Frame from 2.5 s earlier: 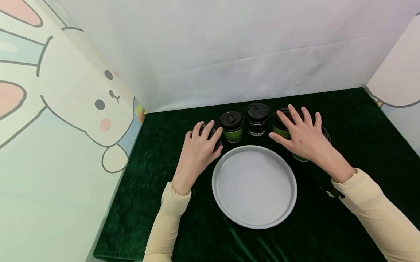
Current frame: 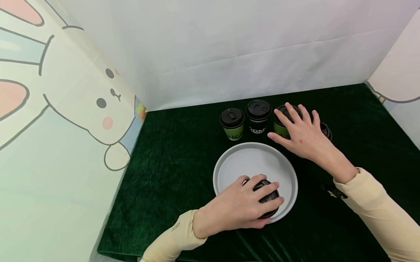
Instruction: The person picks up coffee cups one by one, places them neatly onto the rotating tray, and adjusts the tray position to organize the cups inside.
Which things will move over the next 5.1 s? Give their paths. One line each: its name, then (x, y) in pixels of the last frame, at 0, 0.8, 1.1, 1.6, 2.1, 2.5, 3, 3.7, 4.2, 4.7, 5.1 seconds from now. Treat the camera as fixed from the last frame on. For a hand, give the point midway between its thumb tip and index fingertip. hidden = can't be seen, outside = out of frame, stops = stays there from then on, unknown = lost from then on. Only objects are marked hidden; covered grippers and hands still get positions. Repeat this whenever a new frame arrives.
green coffee cup with black lid: (262, 198) (264, 195) (265, 198) (265, 199) (266, 199) (259, 202) (248, 202) (231, 196) (225, 190) (227, 192) (227, 192)
left hand: (279, 213) (282, 217) (283, 217) (284, 221) (282, 219) (266, 180) (240, 129) (236, 118) (238, 120) (236, 123) (235, 124)

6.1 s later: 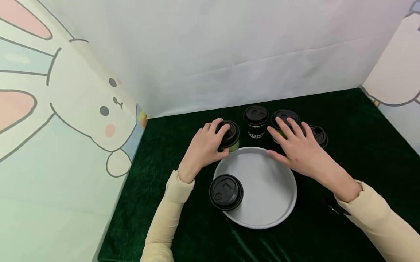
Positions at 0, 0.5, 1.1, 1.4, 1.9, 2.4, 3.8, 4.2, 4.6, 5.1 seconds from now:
green coffee cup with black lid: (228, 136) (241, 147) (259, 170) (260, 178) (267, 199) (267, 206) (262, 206) (261, 207) (261, 207) (256, 207)
left hand: (229, 137) (242, 151) (261, 177) (261, 186) (268, 209) (269, 216) (263, 217) (261, 220) (261, 218) (267, 211)
right hand: (271, 142) (273, 138) (273, 140) (273, 141) (272, 143) (271, 145) (263, 157) (260, 163) (258, 164) (262, 168)

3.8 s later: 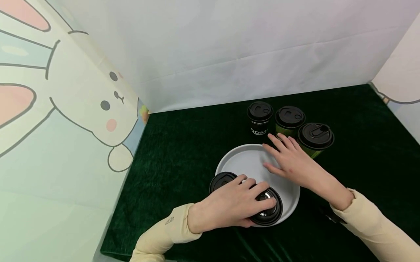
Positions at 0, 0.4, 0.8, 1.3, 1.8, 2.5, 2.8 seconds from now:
green coffee cup with black lid: (226, 188) (226, 188) (226, 188) (224, 186) (224, 171) (236, 152) (238, 151)
green coffee cup with black lid: (264, 205) (263, 206) (263, 206) (258, 205) (238, 199) (224, 176) (224, 174)
left hand: (265, 217) (263, 220) (263, 219) (270, 212) (244, 158) (237, 108) unknown
right hand: (266, 156) (264, 161) (261, 163) (265, 166) (279, 180) (282, 211) unknown

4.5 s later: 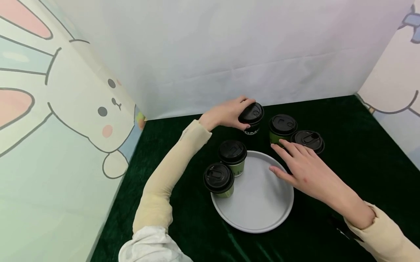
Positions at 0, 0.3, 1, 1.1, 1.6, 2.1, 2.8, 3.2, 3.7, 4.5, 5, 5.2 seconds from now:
black coffee cup with white lettering: (251, 118) (248, 116) (251, 142) (253, 150) (260, 182) (256, 202) (250, 211) (247, 211) (246, 211) (242, 210) stops
left hand: (254, 112) (251, 112) (255, 144) (257, 153) (264, 188) (260, 208) (254, 218) (251, 219) (249, 219) stops
right hand: (274, 159) (274, 156) (272, 147) (273, 146) (272, 145) (270, 150) (267, 152) (267, 153) (267, 153) (268, 155) (265, 156) (262, 160)

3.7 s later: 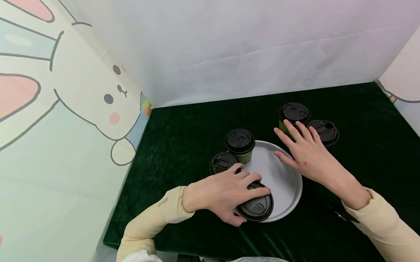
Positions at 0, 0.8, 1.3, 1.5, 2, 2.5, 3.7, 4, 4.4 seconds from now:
green coffee cup with black lid: (241, 146) (241, 146) (241, 146) (241, 146) (241, 146) (246, 146) (268, 144) stops
green coffee cup with black lid: (226, 167) (226, 167) (226, 167) (226, 167) (227, 168) (228, 169) (239, 148) stops
black coffee cup with white lettering: (255, 202) (252, 201) (251, 200) (251, 201) (252, 201) (246, 198) (227, 178) stops
left hand: (259, 210) (256, 210) (255, 211) (257, 212) (268, 193) (263, 147) (285, 107) (289, 104) unknown
right hand: (278, 142) (279, 144) (277, 146) (273, 149) (268, 160) (273, 167) (284, 163) (299, 140) unknown

